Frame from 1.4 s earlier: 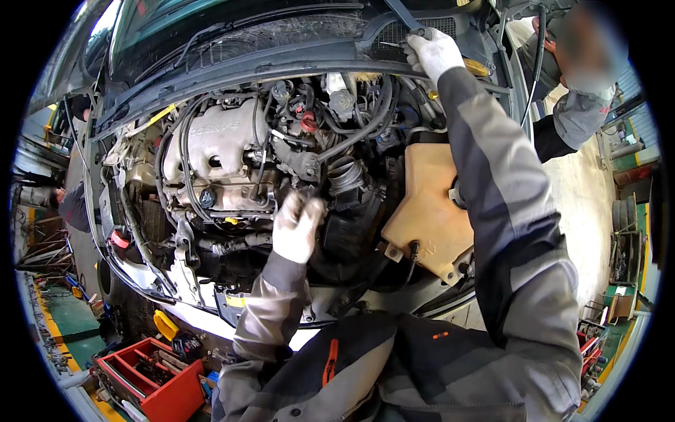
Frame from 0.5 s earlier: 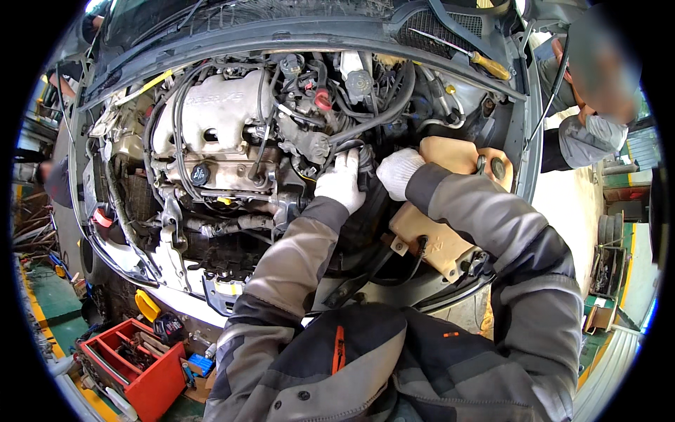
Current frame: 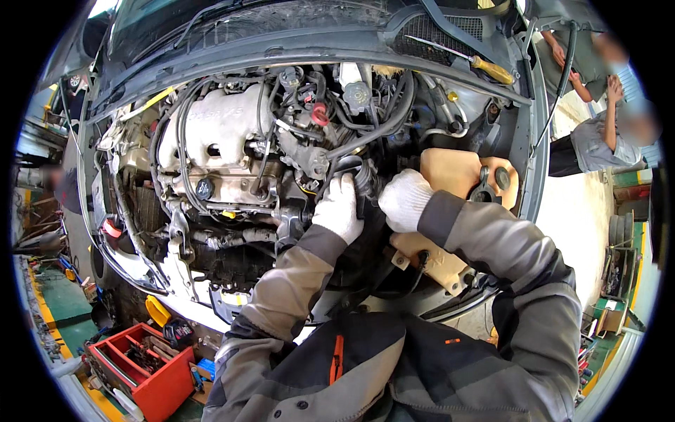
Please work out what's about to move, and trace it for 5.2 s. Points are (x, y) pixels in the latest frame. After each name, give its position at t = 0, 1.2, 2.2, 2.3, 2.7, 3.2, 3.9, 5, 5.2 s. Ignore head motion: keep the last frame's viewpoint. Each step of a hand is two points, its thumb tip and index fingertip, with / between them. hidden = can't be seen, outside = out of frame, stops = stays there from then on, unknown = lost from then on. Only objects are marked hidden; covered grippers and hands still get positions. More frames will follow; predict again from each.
black plastic air filter housing cover: (361, 216) (377, 187) (334, 195) (332, 182) (278, 120) (249, 138) (252, 122) (252, 129) (252, 129)
gray air filter with orange rim: hidden (368, 217) (368, 217) (368, 217) (368, 217) (368, 217) (368, 217) (368, 191) (373, 191)
left hand: (357, 216)/(345, 176) (344, 217)/(331, 183) (309, 222)/(254, 185) (287, 205)/(248, 168) (224, 143)/(235, 133) (224, 167)/(228, 153) (243, 173)/(240, 166) (368, 209)/(346, 192) (371, 209)/(354, 193)
right hand: (397, 215)/(398, 206) (429, 177)/(437, 148) (457, 250)/(453, 202) (465, 256)/(459, 221) (449, 273)/(442, 252) (425, 269)/(420, 252) (426, 263)/(422, 248) (463, 281)/(457, 266) (461, 278)/(454, 262)

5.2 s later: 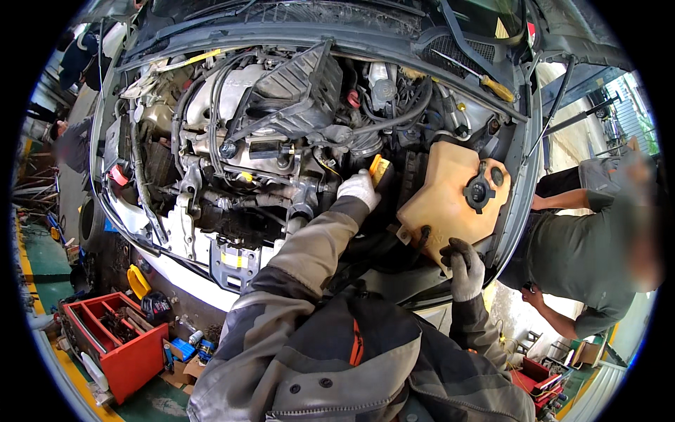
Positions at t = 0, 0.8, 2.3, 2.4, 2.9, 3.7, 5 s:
gray air filter with orange rim: (382, 177) (188, 303) hidden hidden hidden hidden hidden
left hand: (377, 194)/(363, 178) (167, 325)/(170, 310) (388, 207)/(397, 188) (406, 201)/(414, 181) (380, 213)/(380, 194) (383, 199)/(377, 196) (370, 199)/(370, 196)
right hand: (457, 255)/(451, 241) (394, 299)/(384, 285) (474, 255)/(488, 236) (473, 262)/(486, 244) (473, 262)/(486, 243) (472, 262)/(485, 243) (475, 256)/(496, 242)

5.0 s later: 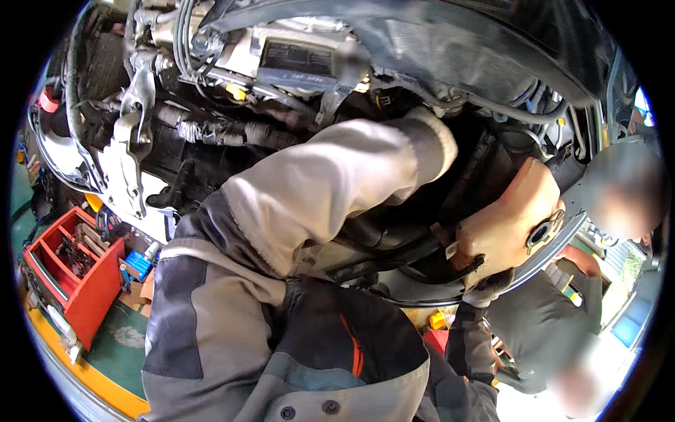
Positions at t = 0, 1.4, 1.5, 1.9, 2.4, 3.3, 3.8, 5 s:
left hand: (416, 171)/(416, 164) (413, 147)/(418, 128) (429, 145)/(425, 123) (389, 170)/(388, 157) (369, 251)/(369, 249) (209, 317)/(231, 289) (162, 300)/(156, 288) (147, 290)/(145, 283)
right hand: (490, 273)/(511, 263) (480, 279)/(502, 264) (479, 277)/(501, 262) (478, 274)/(504, 260) (479, 272)/(506, 259) (257, 383)/(234, 383) (159, 390)/(147, 375) (136, 262)/(123, 254)

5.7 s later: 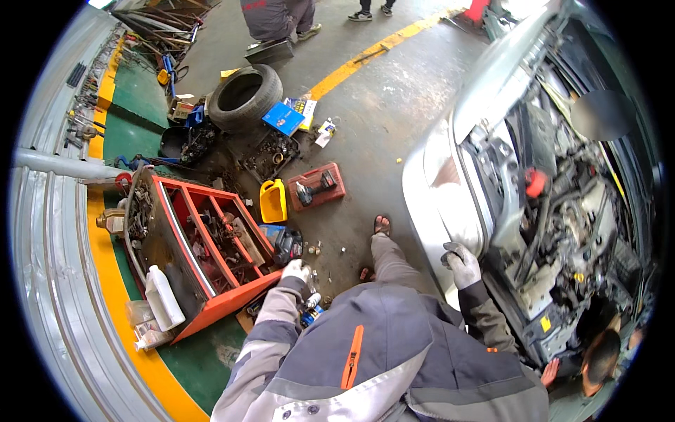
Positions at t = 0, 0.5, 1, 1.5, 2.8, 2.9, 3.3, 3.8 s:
blue cardboard box: (284, 118) (284, 118) (284, 118) (284, 118) (300, 107) (293, 111) (338, 131) (438, 310)
left hand: (308, 267)/(307, 264) (276, 247)/(275, 249) (265, 217)/(263, 224) (287, 147)/(281, 155) (307, 48)/(314, 50) (311, 55)/(319, 58) (382, 103)/(392, 109) (507, 350)/(506, 347)
right hand: (450, 256)/(445, 248) (370, 148)/(363, 145) (367, 127)/(364, 129) (394, 134)/(395, 138) (328, 58)/(318, 67) (318, 61)/(330, 65) (371, 111)/(394, 99) (490, 394)/(502, 366)

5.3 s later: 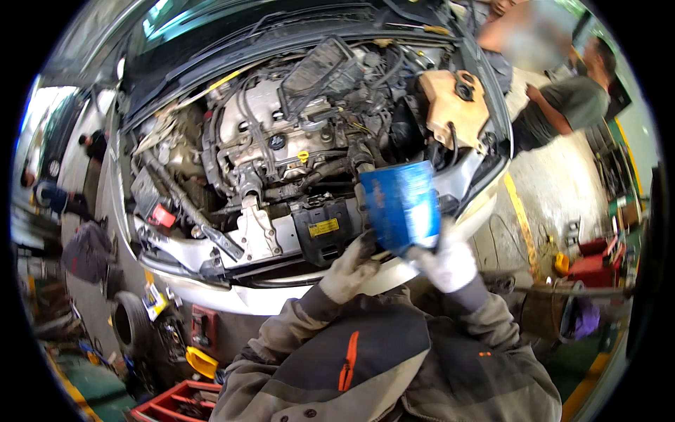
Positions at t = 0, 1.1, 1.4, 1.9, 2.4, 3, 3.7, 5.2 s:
blue cardboard box: (401, 207) (388, 209) (403, 218) (411, 219) (410, 220) (401, 219) (397, 227) (382, 227)
left hand: (371, 268)/(377, 253) (416, 227)/(383, 180) (413, 178)/(409, 155) (415, 170)/(414, 155) (409, 172)/(409, 158) (408, 175)/(405, 159) (407, 177)/(403, 156) (404, 161)/(410, 151)
right hand: (418, 248)/(432, 226) (410, 165)/(408, 152) (417, 166)/(417, 157) (422, 163)/(418, 158) (420, 164)/(416, 157) (418, 166)/(411, 146) (406, 168)/(405, 145) (414, 144)/(413, 150)

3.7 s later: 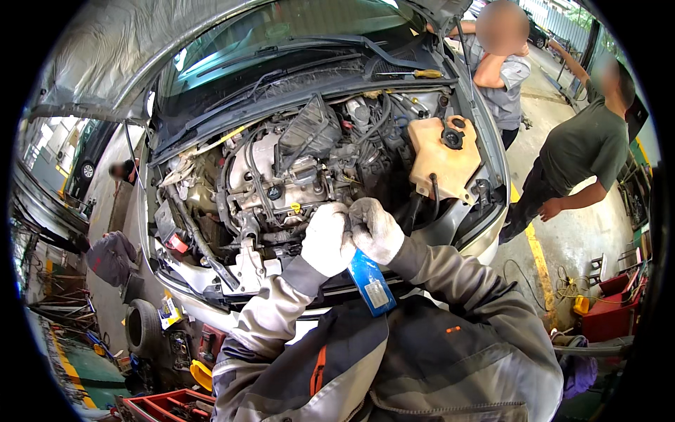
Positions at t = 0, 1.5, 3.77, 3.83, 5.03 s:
blue cardboard box: (369, 276) (371, 253) (371, 245) (374, 248) (342, 292)
left hand: (353, 236)/(349, 217) (353, 221)/(356, 212) (369, 297)/(359, 288) (369, 293)/(362, 279) (348, 235)/(344, 237)
right hand: (356, 227)/(355, 206) (375, 202)/(375, 207) (368, 198)/(352, 203) (377, 194)/(359, 200) (393, 229)/(372, 235)

